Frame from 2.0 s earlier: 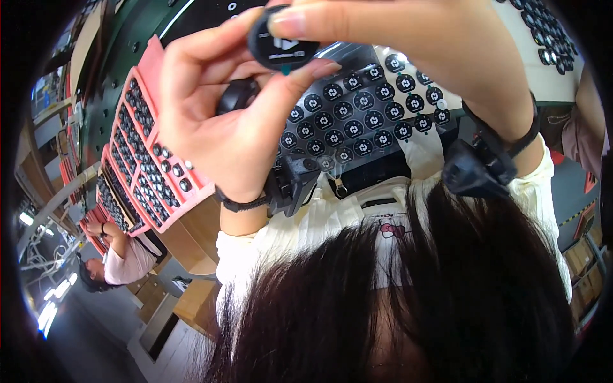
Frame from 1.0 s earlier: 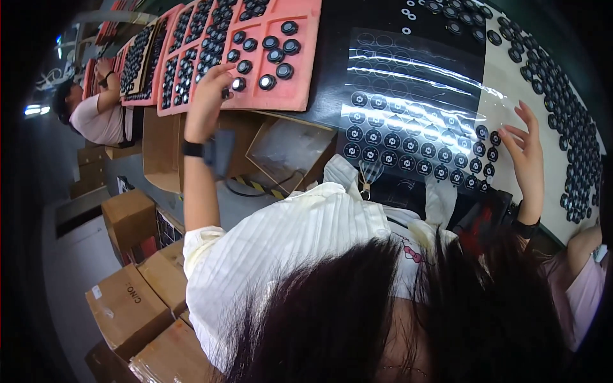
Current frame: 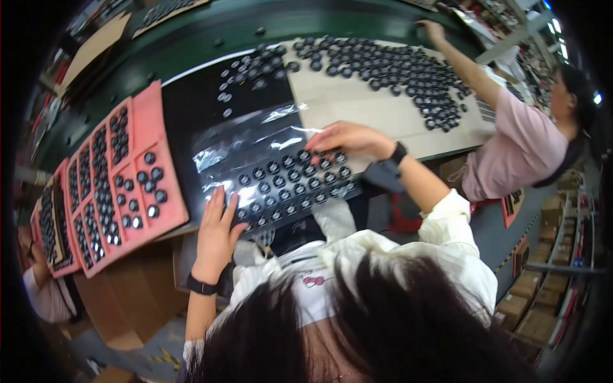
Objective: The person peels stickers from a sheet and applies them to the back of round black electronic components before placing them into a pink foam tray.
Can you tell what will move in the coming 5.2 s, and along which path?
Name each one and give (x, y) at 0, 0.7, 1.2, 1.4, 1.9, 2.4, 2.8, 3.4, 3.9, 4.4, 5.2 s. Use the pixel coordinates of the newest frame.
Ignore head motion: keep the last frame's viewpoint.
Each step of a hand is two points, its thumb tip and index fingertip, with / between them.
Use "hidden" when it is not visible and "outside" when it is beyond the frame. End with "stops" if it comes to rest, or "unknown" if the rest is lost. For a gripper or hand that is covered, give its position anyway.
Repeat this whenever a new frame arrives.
clear sheet of round black stickers: (276, 172) (290, 170) (280, 154) (286, 156) (285, 157) (290, 166) (285, 164) (286, 164) (286, 161) (291, 158) (285, 159)
left hand: (238, 227)/(235, 197) (241, 191)/(243, 183) (244, 184)/(239, 185) (245, 186)/(235, 191) (244, 175)/(221, 165) (251, 203)/(245, 189) (248, 190)/(235, 196) (243, 167)/(226, 158) (303, 213)/(297, 175) (286, 215)/(283, 177) (238, 210)/(213, 178)
right hand: (317, 141)/(306, 143) (350, 164)/(342, 161) (337, 150)/(336, 145) (335, 155)/(338, 152) (335, 148)/(344, 146) (348, 162)/(346, 159) (339, 158)/(349, 158) (331, 159)/(349, 157) (334, 155)/(351, 144) (313, 206)/(308, 166) (367, 173)/(380, 139)

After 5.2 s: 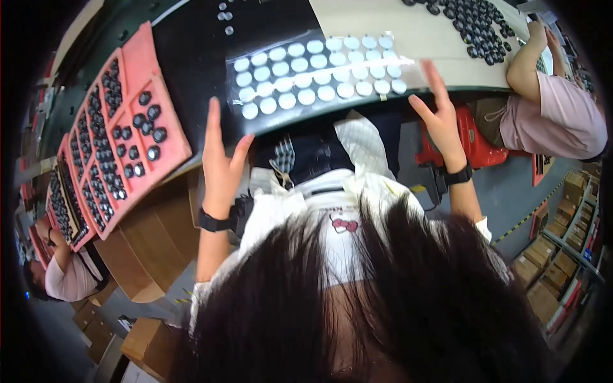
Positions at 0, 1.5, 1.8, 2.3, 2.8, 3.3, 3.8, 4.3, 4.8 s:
round black component: hidden hidden (263, 32) (263, 32) (263, 32) (274, 28) (288, 25) (288, 30) (282, 18)
round black component: hidden hidden (315, 39) (321, 34) (331, 20) (331, 20) hidden hidden hidden
round black logo sticker: hidden hidden hidden (310, 62) (308, 67) (312, 68) (313, 3) outside (289, 9)
left hand: (254, 135)/(222, 101) (263, 67)/(261, 38) (250, 73)/(256, 43) (244, 68)/(255, 45) (240, 64)/(246, 44) (278, 55)/(289, 34) (300, 38)/(294, 11) (285, 40)/(268, 9) (297, 31)/outside

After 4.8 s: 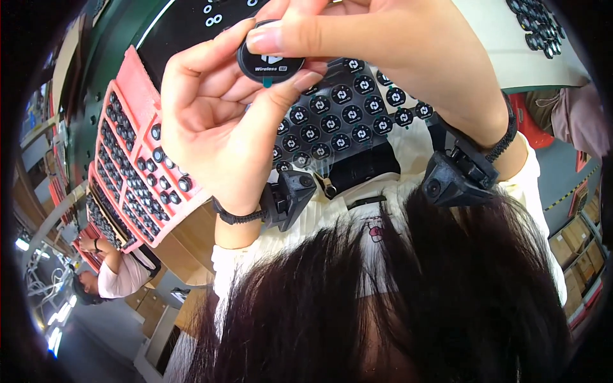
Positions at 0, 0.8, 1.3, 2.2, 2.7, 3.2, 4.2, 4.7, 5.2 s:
round black component: (270, 54) hidden hidden (235, 116) (231, 126) (226, 125) hidden hidden (152, 176)
round black component: (299, 49) (299, 49) (260, 48) (273, 69) (275, 80) (271, 79) (151, 184) (154, 159) (154, 154)
round black logo sticker: hidden (347, 65) (355, 68) (278, 73) (278, 79) (273, 80) hidden hidden hidden
left hand: (300, 70)/(238, 23) (249, 75)/(249, 66) (269, 59)/(266, 36) (278, 84)/(222, 48) (281, 97)/(219, 53) (273, 102)/(210, 54) (161, 186)/(148, 176) (156, 170)/(147, 165) (162, 169)/(153, 169)
right hand: (256, 41)/(288, 40) (344, 54)/(349, 49) (350, 58)/(353, 51) (287, 60)/(302, 46) (311, 65)/(319, 47) (317, 62)/(324, 39) (342, 69)/(301, 10) (352, 76)/(321, 27) (352, 83)/(323, 36)

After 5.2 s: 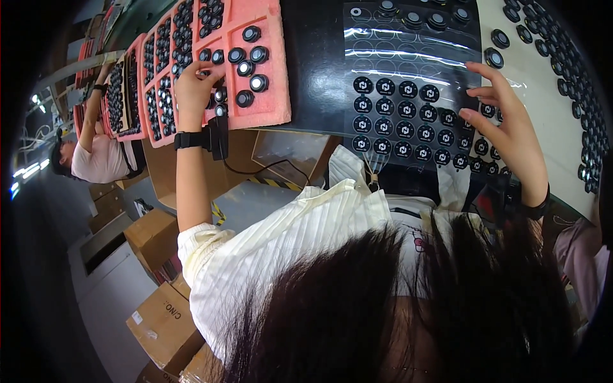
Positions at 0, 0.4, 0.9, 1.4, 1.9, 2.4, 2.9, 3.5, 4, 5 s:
round black component: (386, 8) (386, 8) (386, 8) (386, 8) (386, 9) (387, 5) (425, 47) (432, 52) (433, 46) (372, 40)
round black component: (412, 19) (412, 19) (412, 19) (412, 19) (412, 19) (412, 19) hidden hidden hidden (386, 17)
round black logo sticker: hidden hidden hidden (401, 90) (401, 91) (409, 91) (446, 54) (418, 49) (416, 43) hidden
left hand: (220, 73)/(210, 68) (203, 66)/(209, 58) (208, 70)/(206, 60) (228, 52)/(220, 44) (383, 11)/outside (394, 21)/outside (440, 74)/(402, 13) (431, 70)/(399, 15) (425, 58)/(383, 12) (396, 23)/(390, 4)
right hand: (465, 114)/(469, 68) (468, 116)/(471, 76) (482, 120)/(480, 87) (409, 82)/(414, 73) (400, 86)/(410, 79) (409, 81)/(413, 81) (456, 34)/(451, 38) (434, 35)/(435, 48) (437, 35)/(436, 46) (416, 86)/(425, 82)

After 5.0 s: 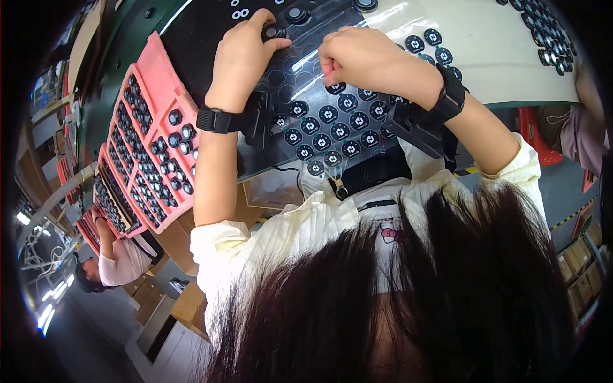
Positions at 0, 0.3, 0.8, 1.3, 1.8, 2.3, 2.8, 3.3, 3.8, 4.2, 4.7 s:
round black component: (244, 79) (244, 79) (224, 115) (223, 125) (249, 166) (202, 173) (180, 177) (168, 179) (164, 185) hidden hidden
round black component: (273, 33) (263, 28) (254, 62) (250, 72) (284, 122) (206, 169) (181, 187) hidden hidden hidden hidden
round black logo sticker: (335, 86) (343, 94) (256, 66) (252, 71) (286, 123) hidden hidden hidden hidden hidden hidden
round black logo sticker: hidden hidden hidden hidden hidden (275, 121) (275, 121) (275, 121) (275, 121) (275, 121) (283, 110)
left hand: (279, 34)/(264, 21) (271, 37)/(262, 16) (270, 73)/(219, 40) (266, 76)/(209, 52) (275, 141)/(251, 108) (180, 197)/(173, 189) (184, 186)/(171, 179) (172, 170)/(163, 171) (162, 193)/(158, 182) (178, 192)/(165, 181) (176, 189)/(165, 177)
right hand: (328, 80)/(335, 71) (332, 85)/(340, 77) (242, 34)/(257, 42) (233, 61)/(254, 63) (301, 99)/(269, 54) (338, 86)/(302, 55) unknown

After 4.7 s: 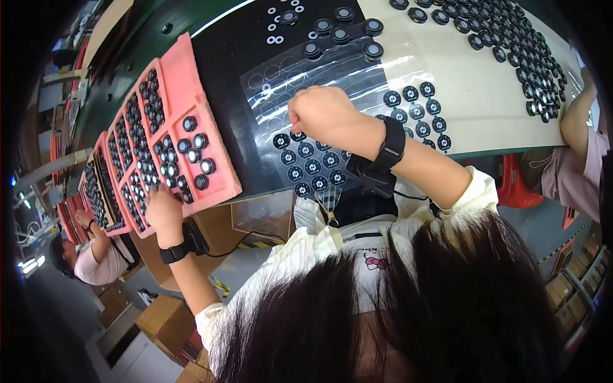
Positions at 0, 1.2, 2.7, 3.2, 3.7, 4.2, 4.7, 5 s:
round black component: (311, 50) (279, 77) (219, 40) (217, 61) (217, 84) (224, 148) (228, 156) (230, 154)
round black component: (289, 17) (289, 17) (289, 17) (296, 14) (232, 34) (249, 117) (264, 123) (266, 117)
round black logo sticker: (298, 134) (276, 108) hidden hidden hidden hidden hidden hidden
round black logo sticker: (281, 141) (281, 141) (281, 141) (284, 140) (288, 140) (258, 123) (265, 124) (267, 118)
left hand: (169, 192)/(161, 177) (279, 94)/(259, 53) (225, 35)/(230, 25) (304, 17)/(293, 3) (245, 41)/(243, 26) (267, 131)/(234, 98) (276, 135)/(241, 97) (278, 129)/(234, 93)
right hand: (298, 126)/(301, 121) (302, 84)/(312, 79) (293, 128)/(293, 112) (287, 133)/(294, 128) (288, 136)/(294, 128) (266, 91)/(276, 96) (287, 118)/(307, 110) (318, 117)/(336, 111)

